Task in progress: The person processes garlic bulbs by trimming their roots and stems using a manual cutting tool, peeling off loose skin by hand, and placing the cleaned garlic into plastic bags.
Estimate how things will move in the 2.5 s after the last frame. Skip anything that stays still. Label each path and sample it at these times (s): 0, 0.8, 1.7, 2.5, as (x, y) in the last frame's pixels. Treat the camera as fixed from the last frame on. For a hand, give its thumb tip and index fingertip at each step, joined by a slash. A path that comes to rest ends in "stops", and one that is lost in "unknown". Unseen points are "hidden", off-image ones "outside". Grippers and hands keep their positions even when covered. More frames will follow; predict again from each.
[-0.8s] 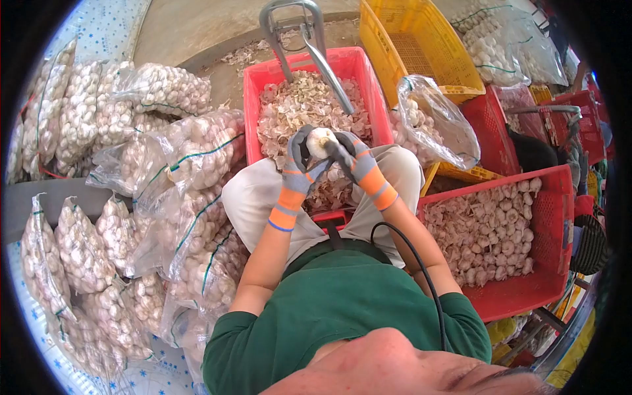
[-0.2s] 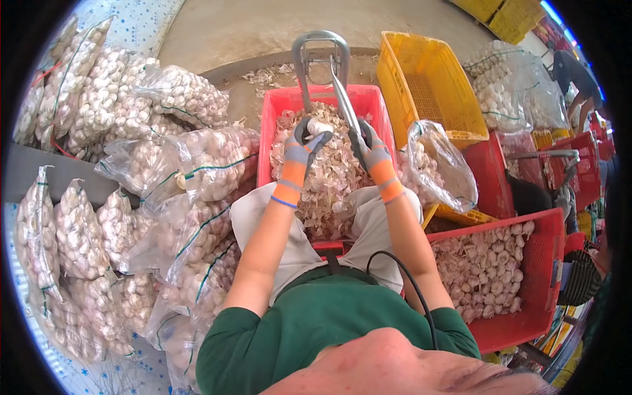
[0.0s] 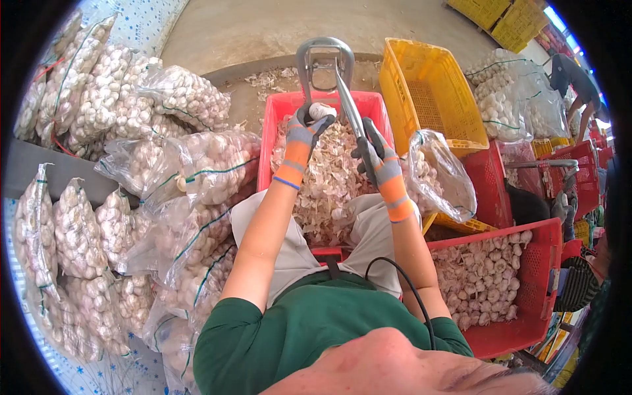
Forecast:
white garlic bulb: (321, 113) (321, 98) stops
left hand: (328, 118)/(322, 107) (329, 99)/(320, 97) (323, 105)/(314, 91) (333, 103)/(309, 94)

